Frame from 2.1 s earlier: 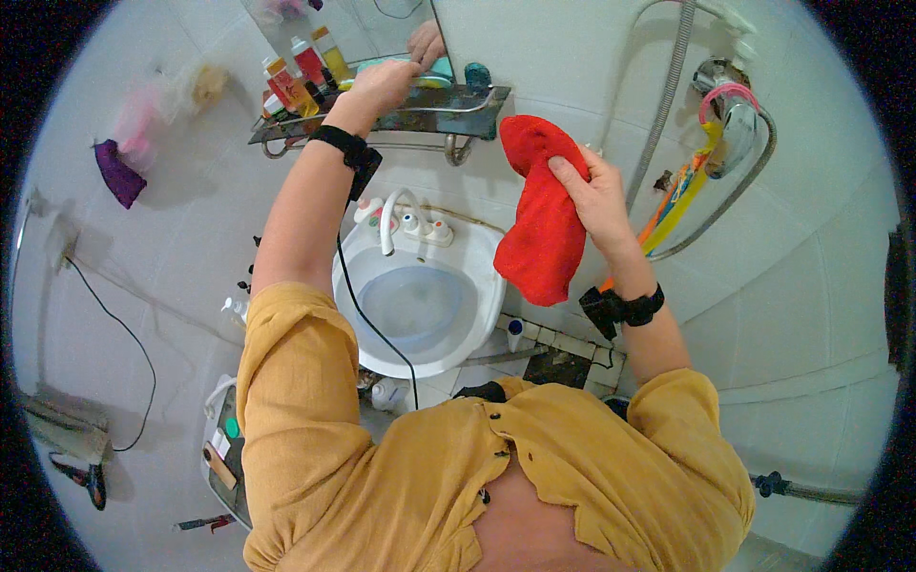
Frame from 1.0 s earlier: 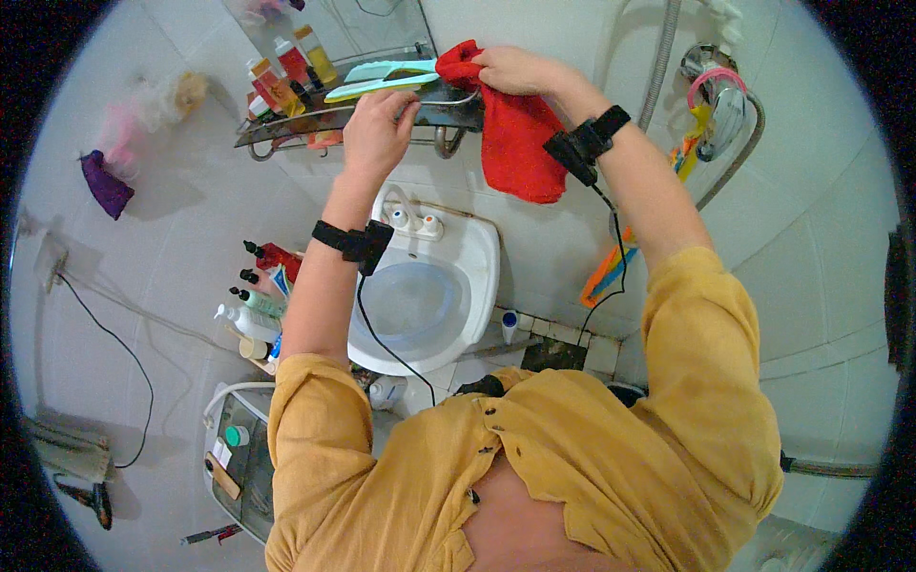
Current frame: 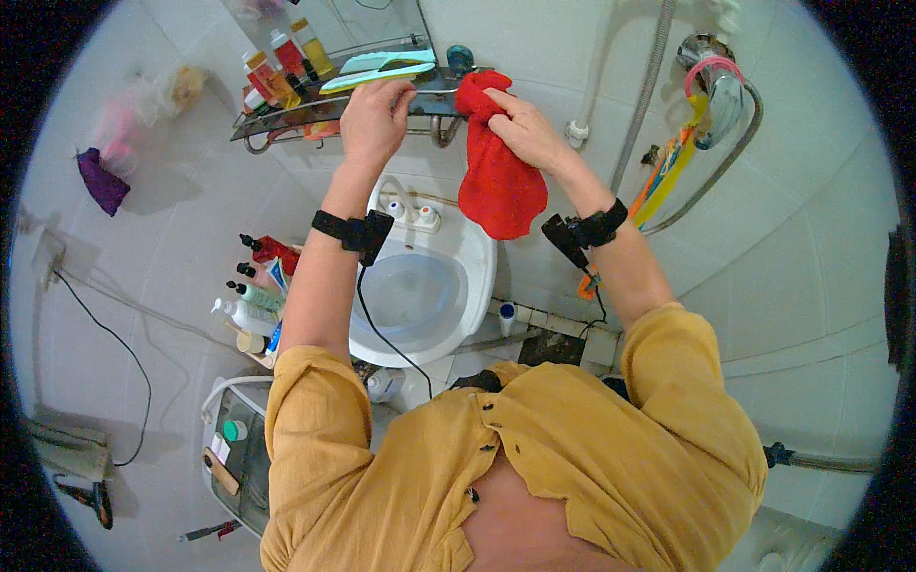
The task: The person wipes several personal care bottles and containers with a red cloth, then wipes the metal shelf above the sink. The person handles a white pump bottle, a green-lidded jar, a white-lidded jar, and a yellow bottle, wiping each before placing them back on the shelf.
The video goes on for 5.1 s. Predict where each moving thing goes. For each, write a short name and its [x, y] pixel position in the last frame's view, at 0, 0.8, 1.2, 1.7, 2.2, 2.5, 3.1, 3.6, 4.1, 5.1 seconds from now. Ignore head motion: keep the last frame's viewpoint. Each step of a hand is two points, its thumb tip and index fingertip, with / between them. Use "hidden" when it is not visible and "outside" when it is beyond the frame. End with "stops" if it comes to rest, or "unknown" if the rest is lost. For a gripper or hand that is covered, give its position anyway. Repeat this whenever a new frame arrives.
red cloth: [497, 164] [466, 199] [379, 187] [406, 162] [377, 143] [427, 168] [362, 191] [357, 174] [341, 178] [345, 184]
left hand: [413, 94]/[409, 87] [447, 176]/[443, 148] [342, 153]/[345, 141] [411, 137]/[395, 108] [398, 134]/[394, 106] [439, 136]/[436, 107] [350, 148]/[341, 125] [349, 133]/[338, 108] [340, 136]/[343, 107] [338, 136]/[344, 108]
right hand: [493, 116]/[479, 93] [463, 151]/[451, 129] [430, 61]/[427, 59] [433, 52]/[423, 61] [443, 49]/[427, 60] [450, 45]/[426, 54] [446, 47]/[425, 57] [447, 49]/[426, 60] [443, 52]/[423, 62] [439, 54]/[425, 64]

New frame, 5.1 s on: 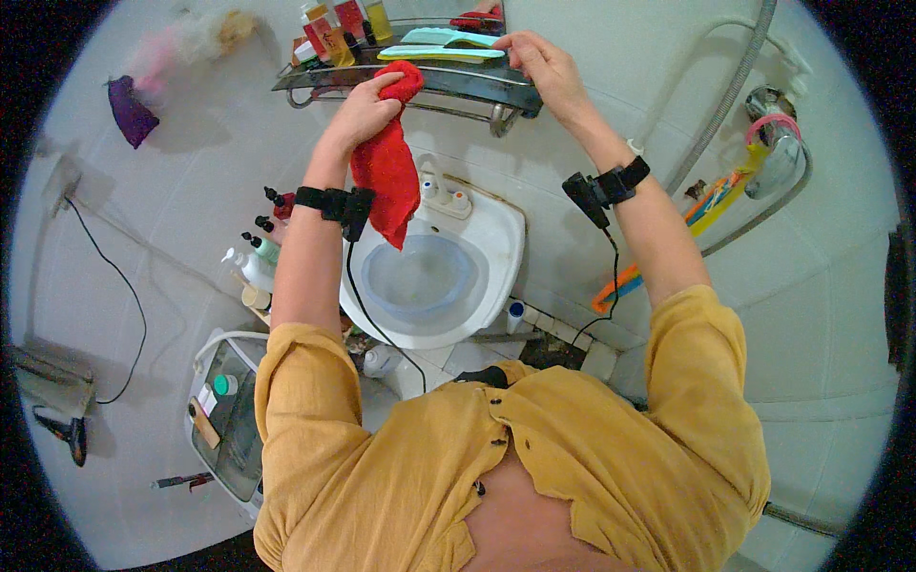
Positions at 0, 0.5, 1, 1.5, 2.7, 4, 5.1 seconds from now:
red cloth: [388, 154] [405, 148] [411, 149] [410, 151] [393, 161] [407, 162] [505, 104]
left hand: [390, 104]/[401, 77] [407, 99]/[412, 74] [431, 106]/[431, 78] [434, 110]/[429, 78] [394, 114]/[386, 88] [402, 119]/[394, 97] [462, 124]/[462, 110]
right hand: [516, 44]/[497, 50] [519, 45]/[500, 50] [513, 44]/[496, 49] [566, 110]/[546, 116] [560, 107]/[539, 109] [546, 142]/[526, 126] [446, 54]/[446, 40]

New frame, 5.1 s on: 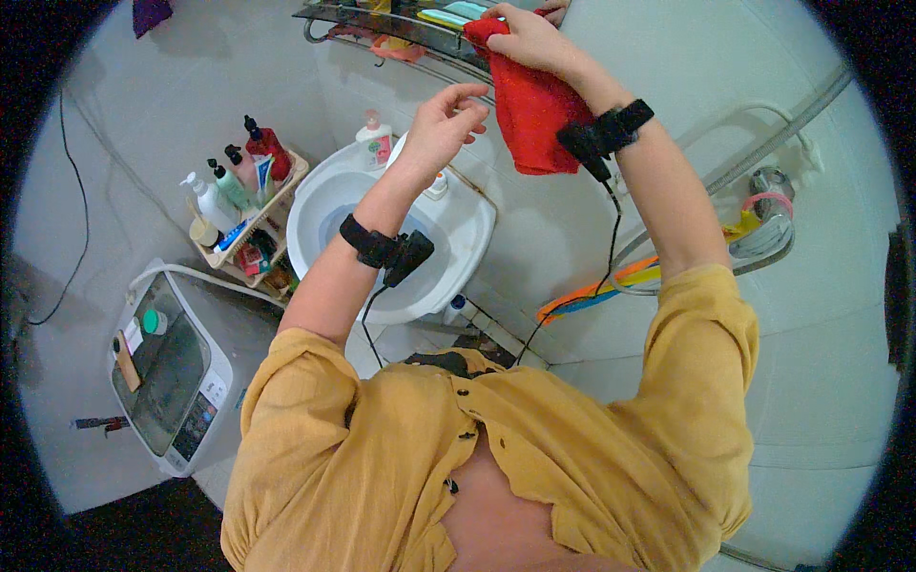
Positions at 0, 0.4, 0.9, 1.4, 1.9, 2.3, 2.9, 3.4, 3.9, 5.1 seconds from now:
red cloth: [530, 100] [527, 102] [528, 100] [534, 99] [557, 107] [614, 125] [580, 131] [580, 125] [624, 121] [595, 185]
left hand: [486, 105]/[488, 91] [489, 105]/[491, 91] [477, 106]/[478, 92] [471, 105]/[473, 89] [476, 104]/[477, 88] [499, 103]/[498, 75] [519, 90]/[526, 59] [526, 89]/[533, 67] [528, 89]/[539, 72] [529, 91]/[539, 73]
right hand: [494, 34]/[496, 22] [487, 34]/[488, 34] [497, 28]/[492, 30] [502, 31]/[501, 35] [548, 30]/[542, 24] [616, 44]/[608, 28] [560, 69]/[551, 60] [576, 66]/[569, 64] [620, 55]/[612, 39] [599, 121]/[594, 99]

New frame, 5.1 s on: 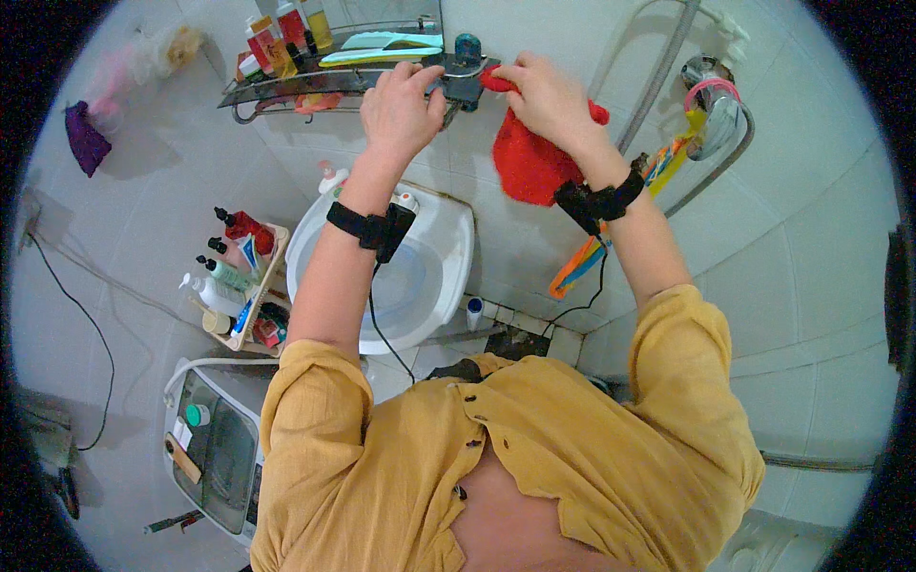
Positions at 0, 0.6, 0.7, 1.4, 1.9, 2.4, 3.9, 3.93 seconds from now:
red cloth: [535, 150] [438, 170] [400, 155] [419, 88] [411, 88] [417, 83] [471, 176] [473, 178]
left hand: [437, 91]/[440, 71] [433, 115]/[416, 90] [399, 99]/[382, 75] [443, 60]/[447, 58] [433, 63]/[440, 63] [453, 51]/[447, 45] [441, 132]/[451, 126] [436, 132]/[446, 126]
right hand: [513, 90]/[501, 72] [447, 73]/[437, 70] [468, 67]/[462, 58] [454, 125]/[457, 98] [458, 122]/[459, 98] [518, 126]/[517, 113] [520, 131]/[504, 123] [523, 129]/[505, 123]

